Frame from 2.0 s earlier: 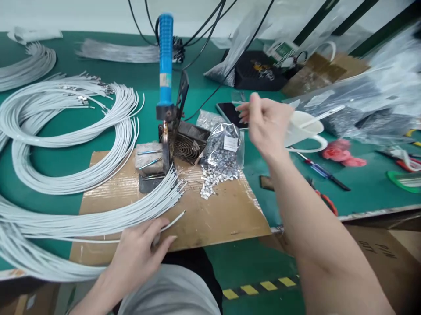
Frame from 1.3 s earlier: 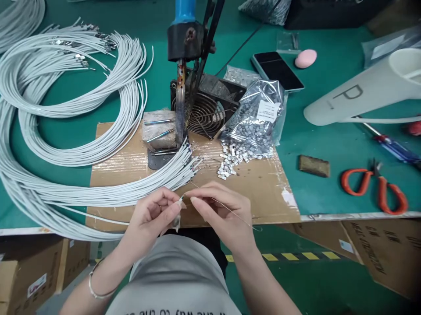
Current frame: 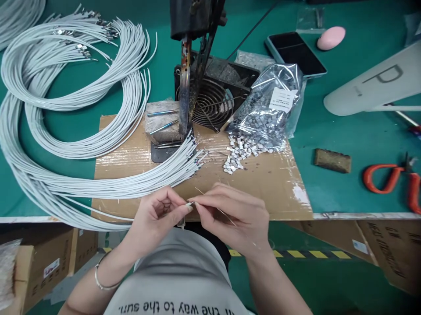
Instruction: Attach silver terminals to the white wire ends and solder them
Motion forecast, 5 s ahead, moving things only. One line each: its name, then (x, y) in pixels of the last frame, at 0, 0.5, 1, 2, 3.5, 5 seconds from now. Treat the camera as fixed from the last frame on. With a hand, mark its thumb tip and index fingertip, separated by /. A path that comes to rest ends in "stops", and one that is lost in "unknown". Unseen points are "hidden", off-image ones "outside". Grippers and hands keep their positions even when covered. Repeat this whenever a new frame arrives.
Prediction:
white wire: (180, 208) (176, 202) (177, 205) (172, 208) (154, 190) (158, 189)
thin solder wire: (229, 219) (233, 212) (226, 215) (236, 216) (264, 194) (227, 195)
left hand: (194, 204)/(182, 213) (186, 196)/(177, 209) (191, 200)/(178, 210) (187, 198)/(182, 212) (173, 182)/(170, 185) (174, 182)/(169, 186)
right hand: (196, 199)/(184, 207) (200, 195)/(194, 192) (189, 200)/(184, 201) (191, 197)/(189, 207) (234, 170)/(231, 174) (186, 180)/(186, 183)

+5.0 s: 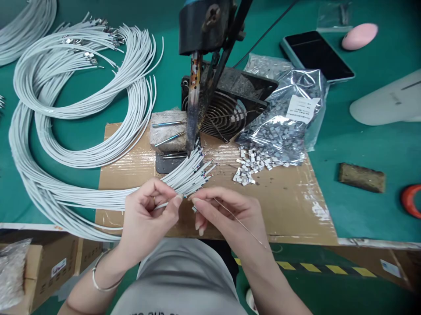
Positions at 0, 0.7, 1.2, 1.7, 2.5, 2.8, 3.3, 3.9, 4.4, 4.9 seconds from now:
white wire: (162, 206) (165, 209) (167, 209) (169, 207) (166, 207) (168, 206) (169, 205) (168, 195) (168, 188) (168, 176)
thin solder wire: (238, 220) (235, 228) (236, 230) (228, 233) (245, 225) (240, 229) (238, 231) (245, 226) (241, 222) (239, 212)
small silver terminal: (194, 208) (188, 210) (189, 210) (189, 210) (200, 200) (194, 199) (193, 197) (193, 187) (194, 178) (192, 167)
left hand: (179, 198)/(174, 204) (182, 194)/(174, 205) (192, 193)/(178, 206) (180, 191)/(176, 203) (188, 200)/(181, 203) (185, 200)/(183, 206) (185, 197)/(185, 204) (182, 189)/(183, 194) (181, 180)/(182, 186) (183, 170)/(183, 174)
right hand: (192, 199)/(192, 202) (187, 199)/(184, 204) (190, 201)/(183, 200) (191, 205)/(181, 202) (204, 194)/(202, 197) (198, 195)/(196, 197) (199, 195)/(196, 197) (223, 190)/(217, 168) (208, 191)/(215, 201) (203, 179)/(208, 189)

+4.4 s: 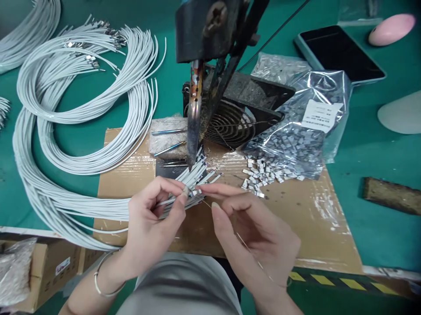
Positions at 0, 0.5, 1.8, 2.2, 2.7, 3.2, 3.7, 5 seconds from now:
white wire: (167, 201) (167, 189) (164, 179) stops
thin solder wire: (247, 249) (245, 237) (246, 222) (247, 224) (248, 224) (247, 226) (246, 226) (243, 222)
small silver terminal: (195, 192) (193, 180) (193, 169) stops
left hand: (182, 193)/(182, 200) (183, 182)/(183, 187) (186, 171)/(182, 176) (186, 170)/(182, 175) (186, 171)/(183, 175) stops
right hand: (210, 207)/(217, 220) (205, 194)/(210, 208) (207, 182)/(213, 195) (207, 182)/(212, 196) (206, 184)/(211, 196) (204, 184)/(210, 193) stops

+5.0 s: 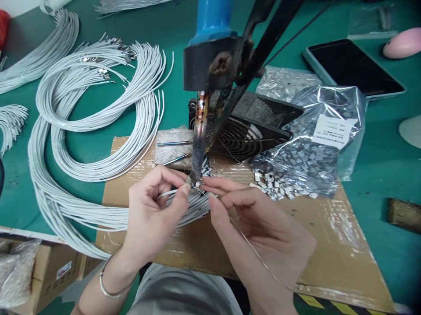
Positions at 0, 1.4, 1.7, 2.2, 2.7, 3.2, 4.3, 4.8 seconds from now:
white wire: (168, 193) (168, 193) (168, 194) (168, 194) (169, 194) (169, 194) (172, 209) (144, 224)
thin solder wire: (250, 245) (250, 247) (250, 247) (250, 247) (249, 247) (248, 247) (265, 248) hidden
small silver terminal: (197, 184) (197, 184) (197, 185) (197, 185) (197, 186) (198, 187) (201, 201) (166, 215)
brown rectangular block: (405, 216) (405, 216) (405, 216) (405, 216) (405, 216) (405, 216) (405, 216) (373, 215)
left hand: (191, 187)/(186, 191) (191, 188)/(187, 191) (190, 187)/(186, 190) (191, 186)/(188, 191) (191, 186)/(187, 192) (191, 188)/(188, 193) (193, 203)/(191, 211) (190, 290)/(206, 286)
right hand: (207, 200)/(213, 211) (207, 200)/(212, 209) (206, 200)/(211, 209) (207, 198)/(211, 210) (207, 197)/(209, 208) (207, 200)/(209, 209) (288, 195)/(288, 199) unknown

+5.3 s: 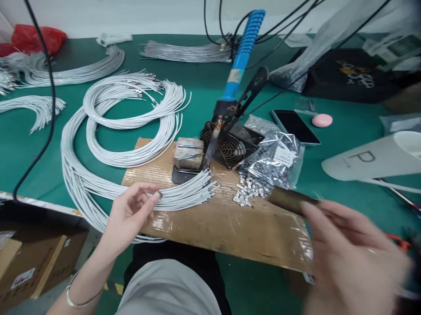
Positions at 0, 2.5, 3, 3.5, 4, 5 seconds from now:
white wire: hidden hidden (196, 241) (195, 210) stops
thin solder wire: hidden hidden (298, 250) (289, 247) (291, 246) (245, 237)
small silver terminal: hidden hidden hidden hidden (252, 204) (206, 213)
brown rectangular block: (293, 201) (326, 212) stops
left hand: (160, 194)/(160, 192) (160, 208)/(168, 208) (189, 240)/(203, 242) (201, 208)/(203, 209) (201, 205)/(195, 213) (204, 207)/(192, 217)
right hand: (294, 198)/(315, 205) (373, 233)/(310, 220) (255, 204)/(251, 203) (250, 204)/(249, 203) (255, 204)/(253, 203) (205, 211)/(203, 207)

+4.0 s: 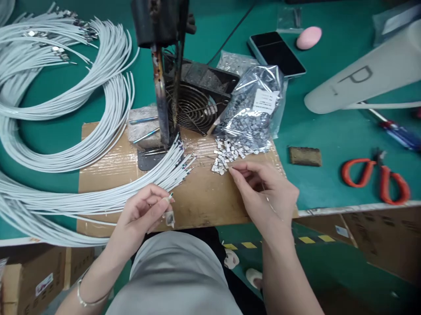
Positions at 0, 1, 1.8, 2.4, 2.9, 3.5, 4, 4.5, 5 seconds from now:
white wire: (163, 202) (163, 206) (157, 213) (152, 202) (152, 201) (154, 204) (153, 205) (155, 202) (156, 201)
thin solder wire: (270, 204) (221, 224) (220, 224) (226, 214) (225, 210) (213, 218) (219, 216) (227, 208) (224, 211)
small silver terminal: (230, 169) (175, 206) (176, 204) (188, 193) (182, 192) (174, 200) (182, 196) (180, 192) (179, 192)
left hand: (170, 195)/(168, 204) (173, 198)/(164, 210) (170, 197)/(169, 214) (173, 194)/(168, 198) (168, 189)/(166, 197) (169, 189)/(164, 198) (168, 191)/(165, 201) (171, 193)/(169, 198) (171, 194)/(172, 198)
right hand: (232, 169)/(231, 168) (175, 202)/(169, 201) (176, 201)/(171, 206) (189, 192)/(184, 191) (185, 189)/(180, 190) (175, 193)/(172, 198) (184, 191)/(179, 192) (184, 186)/(179, 187) (184, 187)/(175, 184)

